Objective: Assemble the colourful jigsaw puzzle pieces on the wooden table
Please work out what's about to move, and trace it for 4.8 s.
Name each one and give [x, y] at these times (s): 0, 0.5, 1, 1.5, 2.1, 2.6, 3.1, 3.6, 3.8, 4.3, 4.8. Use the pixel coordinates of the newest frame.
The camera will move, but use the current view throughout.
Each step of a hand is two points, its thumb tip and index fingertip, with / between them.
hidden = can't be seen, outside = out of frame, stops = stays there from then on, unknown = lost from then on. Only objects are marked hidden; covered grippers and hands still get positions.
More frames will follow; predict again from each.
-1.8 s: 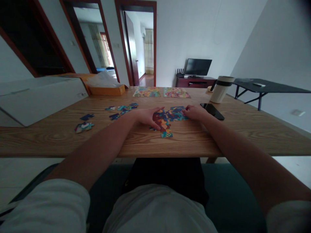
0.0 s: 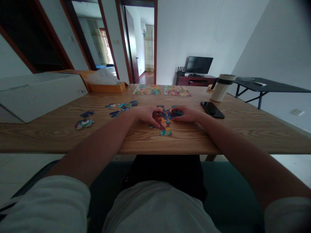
blue and pink assembled puzzle section: [180, 112] [184, 112] [184, 114] [182, 115] [182, 115] [181, 116] [185, 116] stops
left hand: [160, 129]/[165, 114] [160, 128]/[165, 116] [160, 129]/[164, 116] [160, 129]/[165, 116] [160, 128]/[165, 116] [161, 128]/[165, 116] [162, 130]/[167, 116] [163, 130]/[167, 117] stops
right hand: [172, 120]/[170, 112] [186, 104]/[185, 103] [174, 110]/[172, 107] [169, 113]/[169, 111] [171, 110]/[171, 111] [171, 112]/[169, 112] [173, 116]/[170, 113] [173, 118]/[170, 116] [173, 119]/[170, 116] [171, 118]/[170, 115] [173, 120]/[169, 112]

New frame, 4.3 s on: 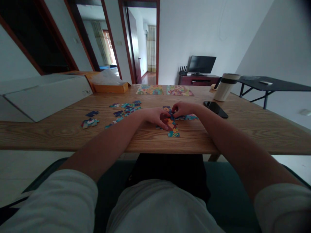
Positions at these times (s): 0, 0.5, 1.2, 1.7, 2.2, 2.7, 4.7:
left hand: [167, 130]/[172, 118] [167, 130]/[171, 118] [167, 129]/[171, 119] [167, 130]/[170, 118] [168, 129]/[171, 119] [174, 120]/[173, 113] unknown
right hand: [173, 117]/[173, 115] [176, 119]/[171, 112] [175, 117]/[171, 113] [175, 112]/[171, 113] [173, 113]/[171, 112] [175, 111]/[171, 110] [176, 120]/[172, 117]

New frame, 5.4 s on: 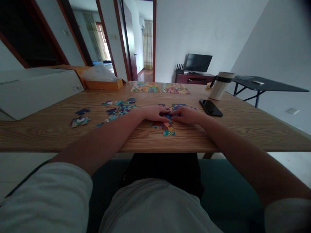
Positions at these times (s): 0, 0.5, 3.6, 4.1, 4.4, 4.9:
teal patterned puzzle piece: [101, 125] [101, 125] [101, 125] [101, 125] [102, 128] [107, 126]
left hand: [169, 122]/[171, 114] [179, 121]/[180, 113] [114, 108]/[110, 102] [119, 101]/[121, 94] [103, 134]/[106, 127] [106, 129]/[109, 122]
right hand: [172, 118]/[169, 117] [191, 106]/[189, 105] [182, 109]/[179, 106] [179, 111]/[176, 109] stops

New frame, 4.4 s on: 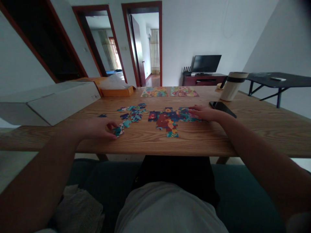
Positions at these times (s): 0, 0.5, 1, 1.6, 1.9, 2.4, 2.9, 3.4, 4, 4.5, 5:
teal patterned puzzle piece: [118, 131] [123, 129] [142, 119] [168, 107] [159, 127] [152, 125] [178, 115] [181, 124] stops
right hand: [188, 114]/[185, 111] [188, 112]/[186, 110] [188, 111]/[187, 110] [185, 110]/[183, 110] [185, 112]/[184, 113] [187, 114]/[185, 114] [183, 117]/[180, 119] [180, 120]/[180, 118] [178, 122]/[177, 119] [180, 129]/[178, 123] [182, 130]/[181, 127]

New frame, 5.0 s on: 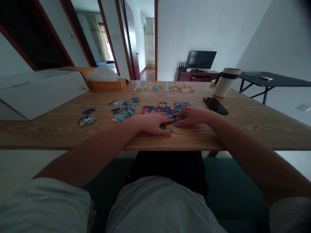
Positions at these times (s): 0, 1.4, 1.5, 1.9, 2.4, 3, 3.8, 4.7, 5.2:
teal green puzzle piece: hidden [125, 102] [125, 102] [125, 102] [125, 102] [124, 97] [148, 109] [147, 107] [147, 105]
left hand: [171, 135]/[175, 121] [123, 105]/[121, 104] [123, 107]/[123, 104] [123, 107]/[122, 101] [124, 105]/[125, 97] [126, 102]/[128, 96] [147, 108]/[151, 103] [144, 107]/[143, 106] [145, 107]/[145, 101]
right hand: [176, 126]/[175, 122] [186, 110]/[185, 112] [186, 110]/[185, 112] [186, 111]/[185, 111] [186, 110]/[185, 111] [186, 110]/[185, 111] [186, 112]/[185, 112] [189, 104]/[189, 105] [197, 94]/[197, 95]

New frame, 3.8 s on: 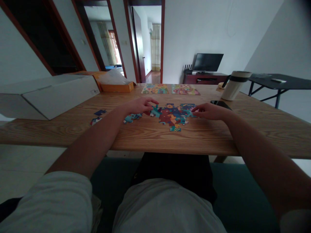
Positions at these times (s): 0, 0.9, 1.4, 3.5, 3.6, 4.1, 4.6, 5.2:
teal green puzzle piece: [155, 111] [154, 109] [154, 108] hidden hidden hidden [107, 116] [107, 116]
blue multicoloured puzzle piece: [137, 116] [137, 116] [137, 116] [137, 116] [137, 116] [137, 116] [131, 114] [132, 105]
left hand: [155, 110]/[158, 105] [152, 109]/[150, 108] [152, 109]/[152, 104] [134, 120]/[136, 118] [132, 119]/[132, 118] [137, 114]/[138, 104] [131, 118]/[135, 108] [136, 113]/[138, 107]
right hand: [193, 115]/[191, 115] [196, 106]/[196, 107] [205, 97]/[204, 97] [194, 111]/[196, 114] stops

